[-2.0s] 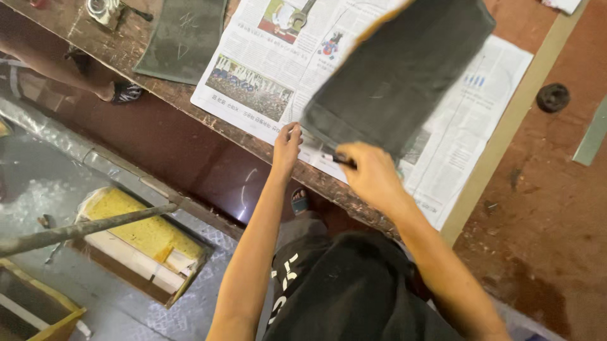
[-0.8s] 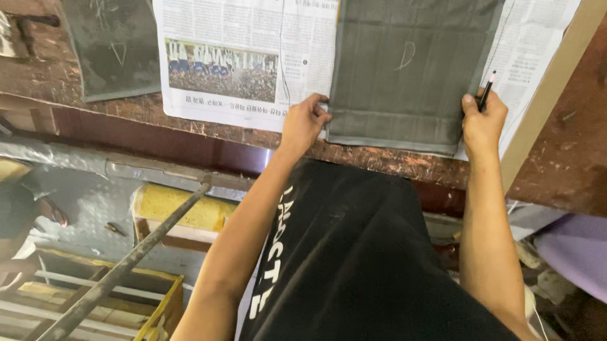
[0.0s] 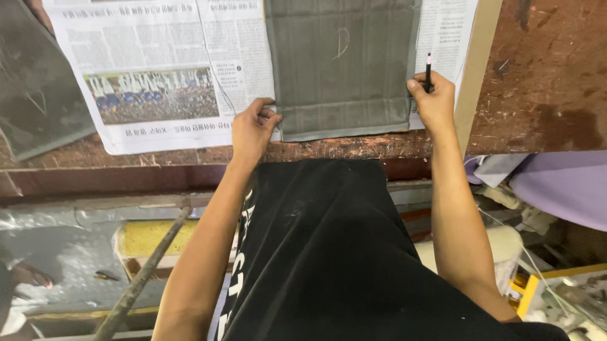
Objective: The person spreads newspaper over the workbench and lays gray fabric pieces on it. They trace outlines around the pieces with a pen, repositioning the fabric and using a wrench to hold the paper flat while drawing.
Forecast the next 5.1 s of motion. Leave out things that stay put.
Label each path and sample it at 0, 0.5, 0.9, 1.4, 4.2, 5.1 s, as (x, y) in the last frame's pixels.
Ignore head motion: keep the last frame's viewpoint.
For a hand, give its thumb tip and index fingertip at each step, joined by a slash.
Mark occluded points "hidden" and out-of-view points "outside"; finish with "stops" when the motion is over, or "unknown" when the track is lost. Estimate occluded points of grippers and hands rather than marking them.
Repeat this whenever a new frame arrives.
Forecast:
large gray fabric panel marked D: (341, 38) (334, 7) (334, 11) (335, 14) outside outside
black marking pen: (428, 74) (418, 82) (423, 26) outside outside outside
left hand: (278, 118)/(272, 103) (274, 120)/(267, 107) (271, 104)/(265, 92) outside unknown
right hand: (409, 83)/(413, 81) (402, 87)/(406, 84) (409, 29)/(420, 16) (407, 9)/outside outside outside

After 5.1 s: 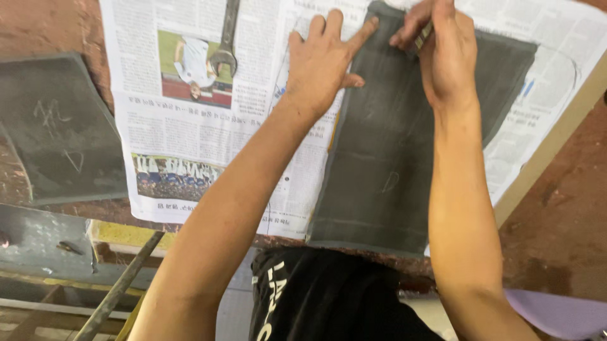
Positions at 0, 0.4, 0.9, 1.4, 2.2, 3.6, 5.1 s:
large gray fabric panel marked D: (408, 137) (403, 138) (396, 146) (409, 137) (577, 124) hidden hidden
black marking pen: (423, 36) (390, 18) (379, 14) (478, 79) (582, 199) (532, 273) (298, 267)
long tan cardboard ruler strip: (564, 123) (564, 123) (564, 123) (564, 123) hidden (576, 266) (310, 164)
left hand: (359, 84)/(376, 17) (360, 87)/(374, 20) (359, 86)/(375, 19) (357, 91)/(361, 29) (474, 153)/(481, 98) (249, 203)/(254, 187) unknown
right hand: (428, 3)/(409, 17) (391, 32)/(390, 4) (387, 29)/(382, 5) (457, 91)/(480, 74) (580, 190)/(562, 171) (503, 264)/(507, 261) (288, 264)/(292, 259)

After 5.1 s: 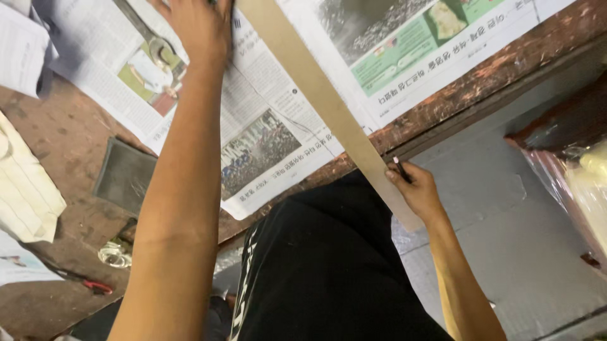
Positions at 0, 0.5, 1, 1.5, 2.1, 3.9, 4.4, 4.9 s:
black marking pen: (402, 170) (407, 167) (430, 149) outside outside (403, 158) (413, 161) (470, 137)
long tan cardboard ruler strip: (299, 66) (311, 77) (289, 49) (260, 13) (251, 4) hidden (276, 51) (446, 26)
right hand: (389, 175)/(391, 169) (393, 170)/(394, 166) (414, 143)/(409, 131) outside outside (420, 173)/(410, 156) (375, 188)/(402, 152) (441, 142)/(467, 113)

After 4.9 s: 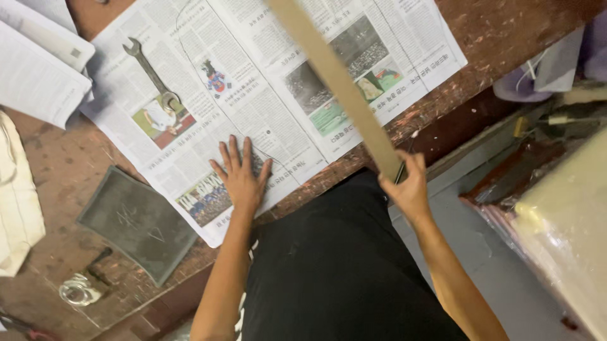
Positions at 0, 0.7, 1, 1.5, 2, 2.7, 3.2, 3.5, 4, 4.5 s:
black marking pen: (401, 170) outside (431, 8) outside outside outside (442, 33) (446, 36) (444, 27) (453, 36)
long tan cardboard ruler strip: (322, 62) outside stops
left hand: (267, 162)/(246, 140) (371, 99)/(356, 76) (374, 108)/(364, 84) (370, 104)/(359, 80) outside outside (393, 30)/(377, 2) (416, 66)/(394, 17) (415, 76)/(393, 17) (416, 75)/(393, 16)
right hand: (382, 175)/(397, 153) (459, 22)/outside (417, 44)/(420, 18) (453, 11)/outside outside outside (460, 6)/(436, 33) (434, 41)/(424, 43) (429, 36)/(421, 38) (438, 42)/(430, 42)

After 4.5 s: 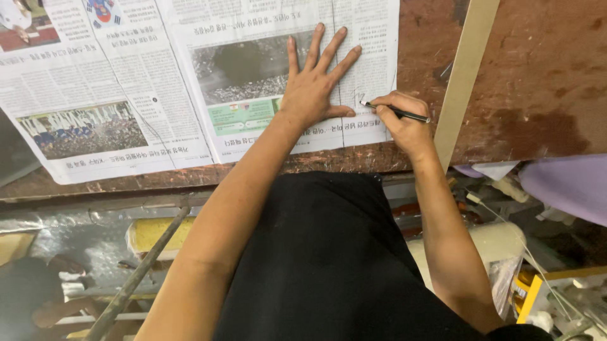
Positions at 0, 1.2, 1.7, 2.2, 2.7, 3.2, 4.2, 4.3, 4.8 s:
black marking pen: (396, 111) (393, 146) (416, 135) (407, 114) (397, 107) (387, 94) (391, 88) (391, 89) (386, 80)
left hand: (351, 122)/(359, 48) (348, 125)/(361, 45) (305, 99)/(300, 53) (347, 115)/(352, 53) (345, 115)/(350, 43) (346, 116)/(347, 44) (345, 114)/(346, 44) (344, 116)/(347, 44) (346, 117)/(344, 39)
right hand: (381, 108)/(375, 102) (379, 139)/(372, 134) (427, 122)/(397, 120) (397, 99)/(385, 94) (384, 97)/(381, 86) (373, 79)/(368, 71) (378, 78)/(373, 71) (377, 78)/(373, 70) (370, 70)/(370, 60)

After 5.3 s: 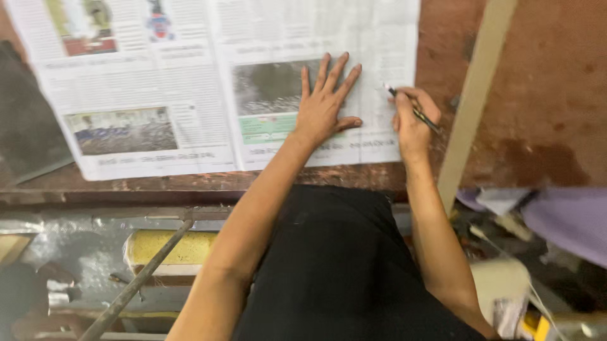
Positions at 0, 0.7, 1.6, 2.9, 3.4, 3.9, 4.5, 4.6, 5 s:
black marking pen: (414, 109) (240, 125) (227, 102) (230, 150) (235, 159) (246, 162) (229, 143) (227, 139) (235, 153)
left hand: (356, 124)/(353, 67) (215, 143)/(188, 88) (222, 142)/(189, 88) (222, 153)/(195, 86) (224, 152)/(195, 85) (220, 156)/(206, 91) stops
right hand: (399, 96)/(395, 93) (225, 125)/(220, 117) (211, 104)/(209, 97) (218, 150)/(216, 143) (221, 152)/(219, 147) (231, 155)/(229, 151) (214, 137)/(214, 129) (212, 135)/(211, 128) (224, 146)/(223, 141)

